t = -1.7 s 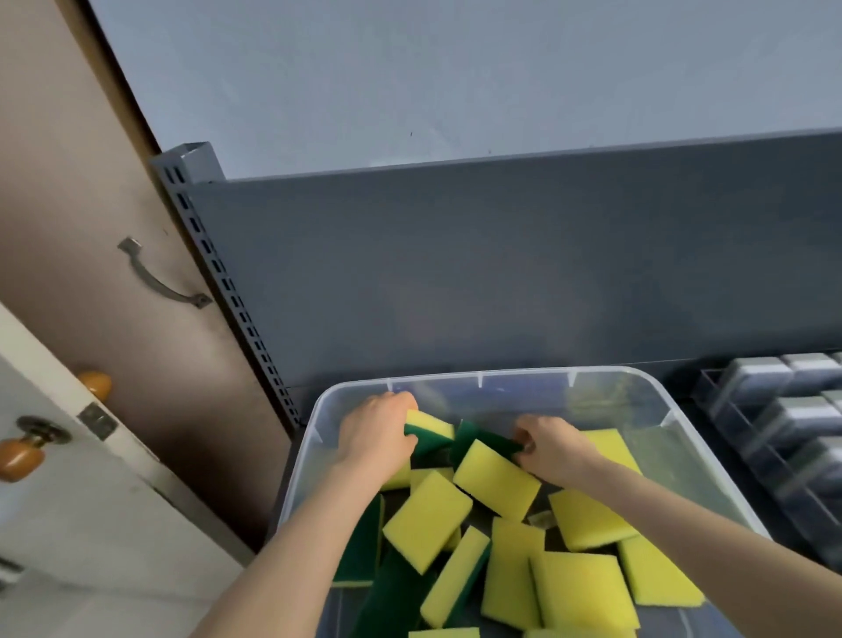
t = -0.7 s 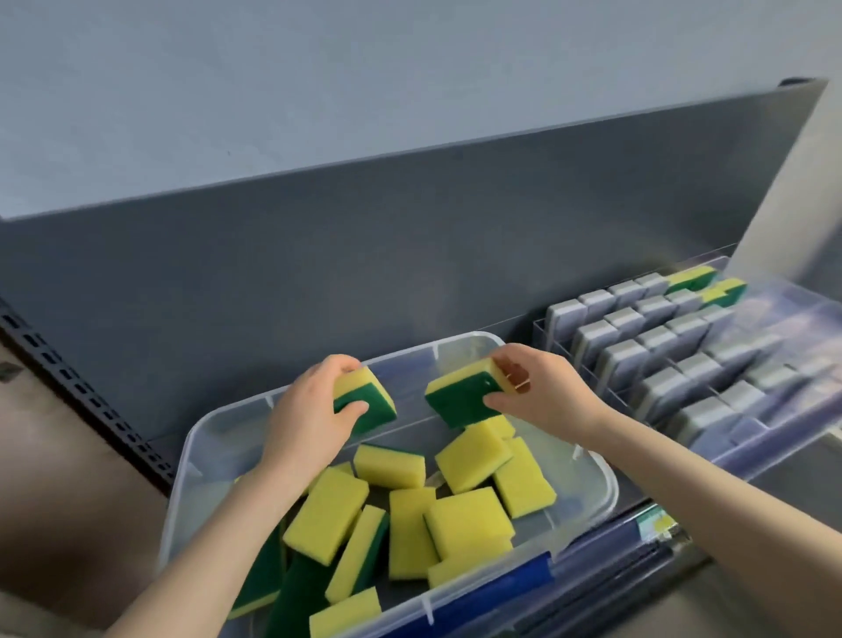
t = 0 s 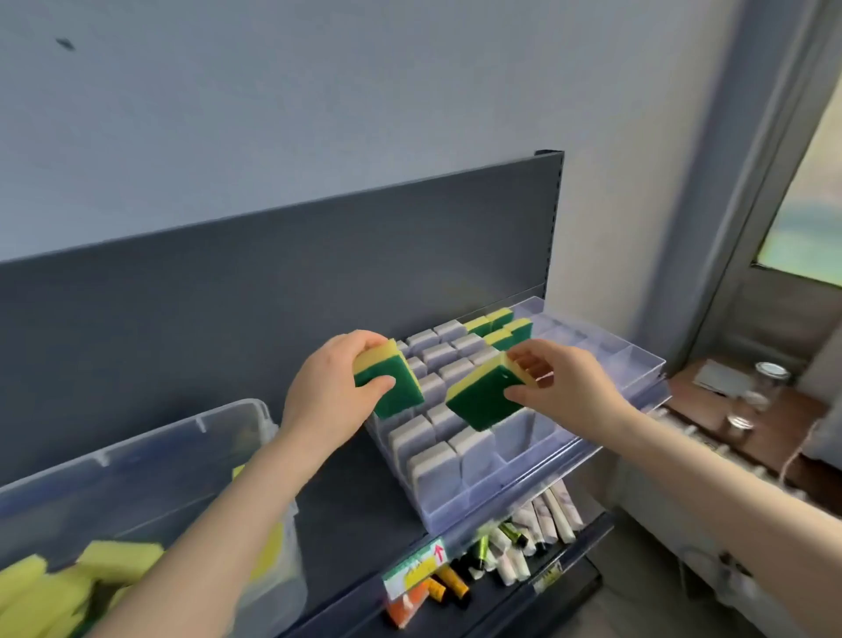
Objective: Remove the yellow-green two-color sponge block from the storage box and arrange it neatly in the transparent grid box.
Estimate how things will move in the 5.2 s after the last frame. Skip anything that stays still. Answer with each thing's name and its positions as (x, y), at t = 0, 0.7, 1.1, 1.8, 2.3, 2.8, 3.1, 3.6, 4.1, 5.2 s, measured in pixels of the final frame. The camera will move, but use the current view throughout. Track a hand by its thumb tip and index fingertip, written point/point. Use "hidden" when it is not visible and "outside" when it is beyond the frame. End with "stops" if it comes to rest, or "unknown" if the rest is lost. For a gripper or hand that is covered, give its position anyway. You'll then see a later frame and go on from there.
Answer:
yellow-green sponge: (388, 379) (507, 318) (510, 291) (522, 328) (526, 349) (527, 356) stops
yellow-green sponge: (488, 391) (575, 337) (571, 305) (550, 322) (547, 342) stops
left hand: (387, 379)/(385, 345) (503, 318)/(503, 295) (507, 291)/(505, 271) (524, 325)/(515, 310) (530, 345)/(522, 331) (529, 358)/(523, 342) (537, 359)/(524, 340) (505, 333)/(493, 323) (423, 396)/(406, 387) (30, 604)/(7, 589)
right hand: (504, 387)/(503, 353) (595, 336)/(592, 312) (589, 302)/(587, 282) (560, 313)/(543, 302) (552, 334)/(534, 328) (551, 345)/(535, 345) (551, 348)/(535, 342) (548, 317)/(527, 302) (500, 332)/(480, 325) (208, 461)/(180, 456)

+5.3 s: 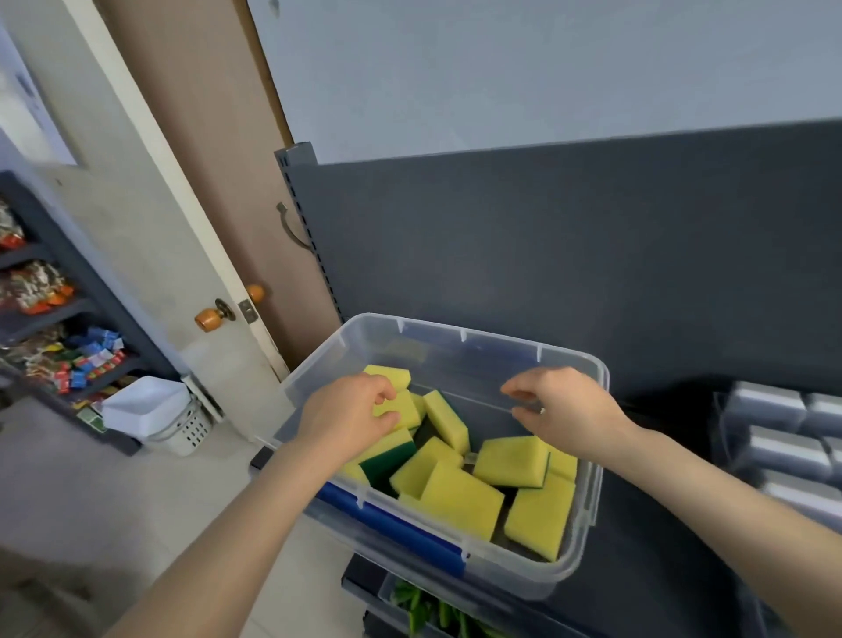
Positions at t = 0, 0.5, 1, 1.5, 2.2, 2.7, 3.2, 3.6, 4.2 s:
yellow-green sponge: (446, 421) (446, 421) (452, 428) (440, 386) (457, 362) (461, 346) (584, 358) outside outside
yellow-green sponge: (510, 462) (510, 462) (504, 462) (489, 433) (499, 408) (505, 396) (686, 451) outside hidden
left hand: (399, 407)/(394, 388) (433, 370)/(425, 369) (460, 386)/(428, 392) (443, 364)/(441, 344) (449, 368)/(458, 339) (457, 352)/(463, 331) (581, 361)/(589, 328) outside outside
right hand: (517, 402)/(502, 387) (505, 432)/(508, 422) (487, 450)/(503, 434) (477, 446)/(486, 417) (500, 415)/(514, 390) (515, 411)/(513, 377) (701, 462)/(721, 406) outside unknown

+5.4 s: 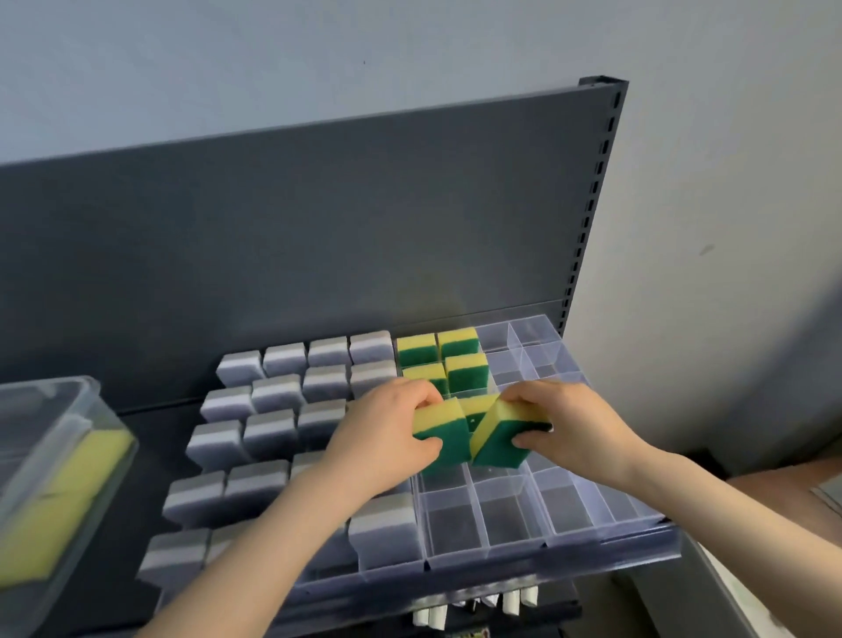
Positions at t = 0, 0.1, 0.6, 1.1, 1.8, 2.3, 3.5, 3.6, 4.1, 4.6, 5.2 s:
yellow-green sponge: (442, 433) (444, 437) (443, 454) (451, 465) (447, 467) stops
yellow-green sponge: (508, 433) (506, 436) (501, 447) (493, 459) stops
left hand: (442, 436)/(446, 406) (441, 440)/(448, 412) (430, 454)/(437, 429) (445, 468)/(445, 449) (454, 474)/(449, 431) (389, 418)/(386, 392) outside outside outside outside outside
right hand: (516, 435)/(496, 399) (516, 438)/(494, 404) (509, 444)/(484, 417) (504, 459)/(477, 451) (506, 461)/(475, 439) (478, 421)/(451, 388) outside outside outside outside outside

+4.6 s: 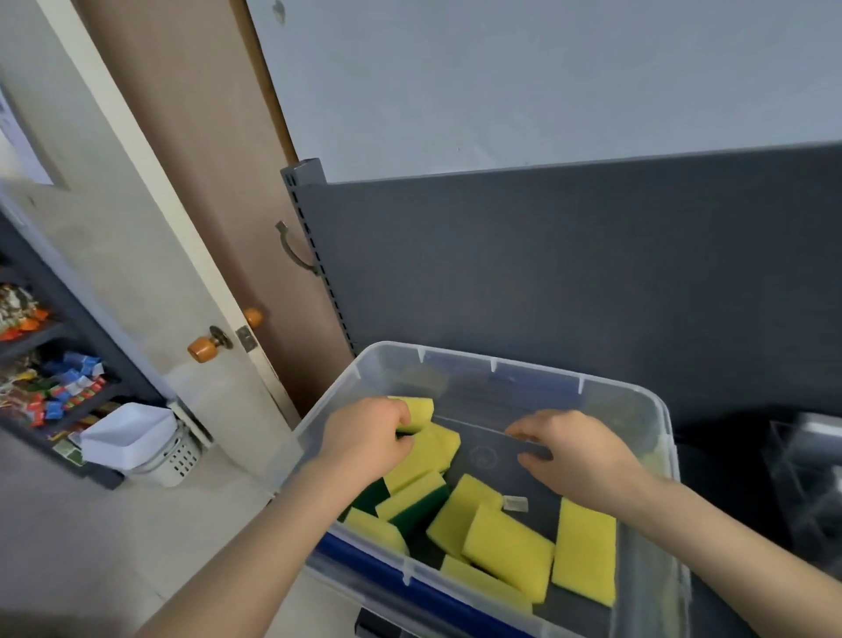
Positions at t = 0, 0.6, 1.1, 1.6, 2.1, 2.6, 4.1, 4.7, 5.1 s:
yellow-green sponge: (416, 458) (416, 456) (416, 399) (420, 391) (415, 409) (555, 431) outside outside hidden
yellow-green sponge: (413, 501) (413, 501) (422, 487) (450, 440) (481, 424) (698, 501) hidden hidden hidden
left hand: (413, 426)/(412, 412) (432, 456)/(414, 429) (419, 402)/(412, 389) (426, 391)/(418, 377) (426, 395)/(428, 371) (570, 422)/(581, 392) outside outside unknown
right hand: (516, 444)/(499, 418) (450, 481)/(431, 453) (448, 487)/(438, 462) (470, 449)/(475, 427) (494, 427)/(505, 414) (727, 519)/(740, 465) unknown

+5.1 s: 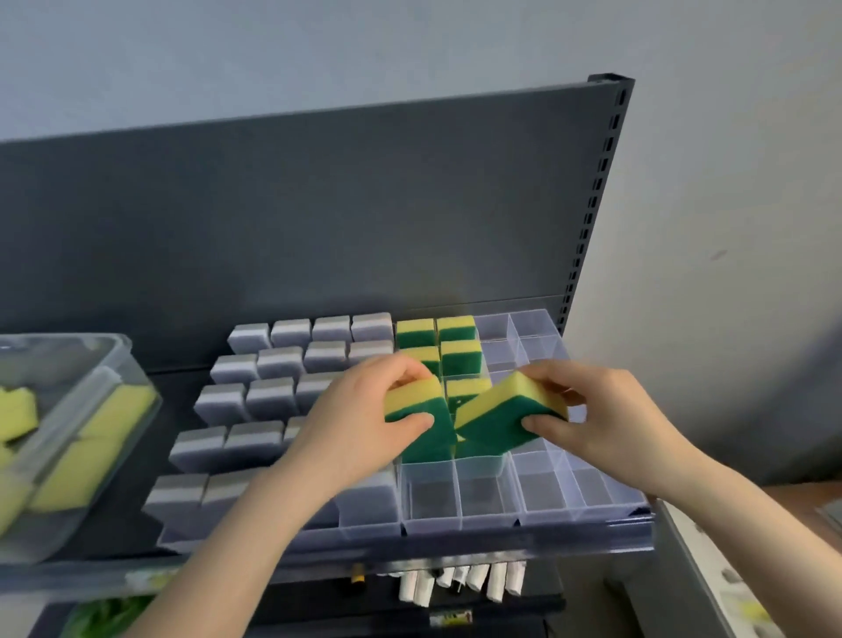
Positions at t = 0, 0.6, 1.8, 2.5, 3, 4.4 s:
yellow-green sponge: (421, 420) (437, 470) (443, 496) (435, 495) stops
yellow-green sponge: (508, 414) (506, 465) (490, 494) stops
left hand: (432, 416)/(435, 381) (447, 480)/(456, 444) (447, 514)/(454, 461) (414, 444)/(410, 399) (154, 461)/(144, 438) outside
right hand: (523, 422)/(509, 376) (513, 466)/(494, 429) (493, 505)/(466, 464) (493, 449)/(469, 402) (340, 423)/(321, 387) outside

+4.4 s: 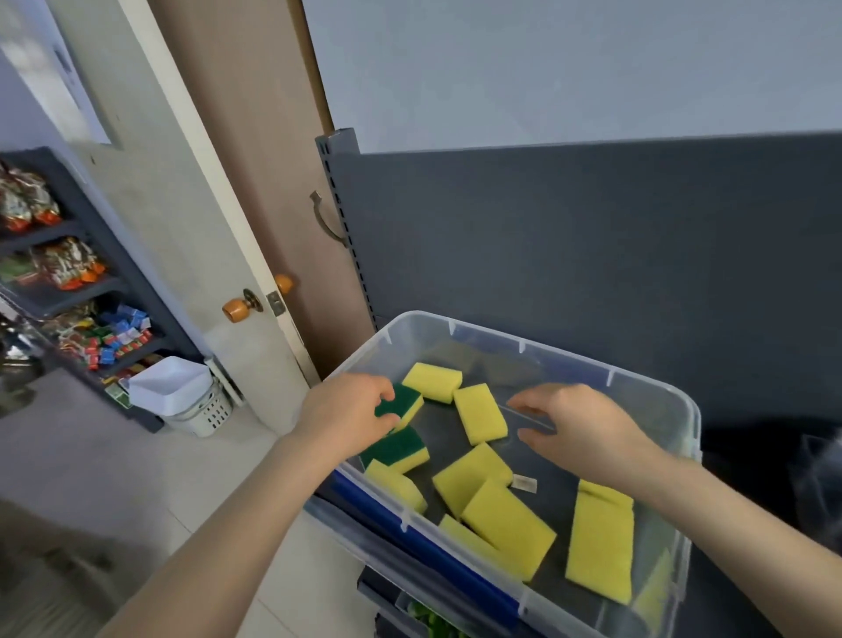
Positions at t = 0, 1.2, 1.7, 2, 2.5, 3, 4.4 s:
yellow-green sponge: (401, 405) (390, 417) (390, 425) (414, 400) (455, 386) (558, 410) outside
yellow-green sponge: (396, 451) (388, 460) (399, 464) (443, 440) (498, 414) (639, 483) hidden
left hand: (402, 407)/(397, 386) (386, 409)/(407, 387) (391, 426)/(404, 393) (408, 399)/(419, 374) (457, 381)/(476, 358) (567, 410)/(595, 375) unknown
right hand: (517, 421)/(501, 393) (394, 454)/(421, 449) (405, 452)/(419, 436) (450, 425)/(459, 417) (505, 412)/(515, 392) (650, 491)/(669, 443) unknown

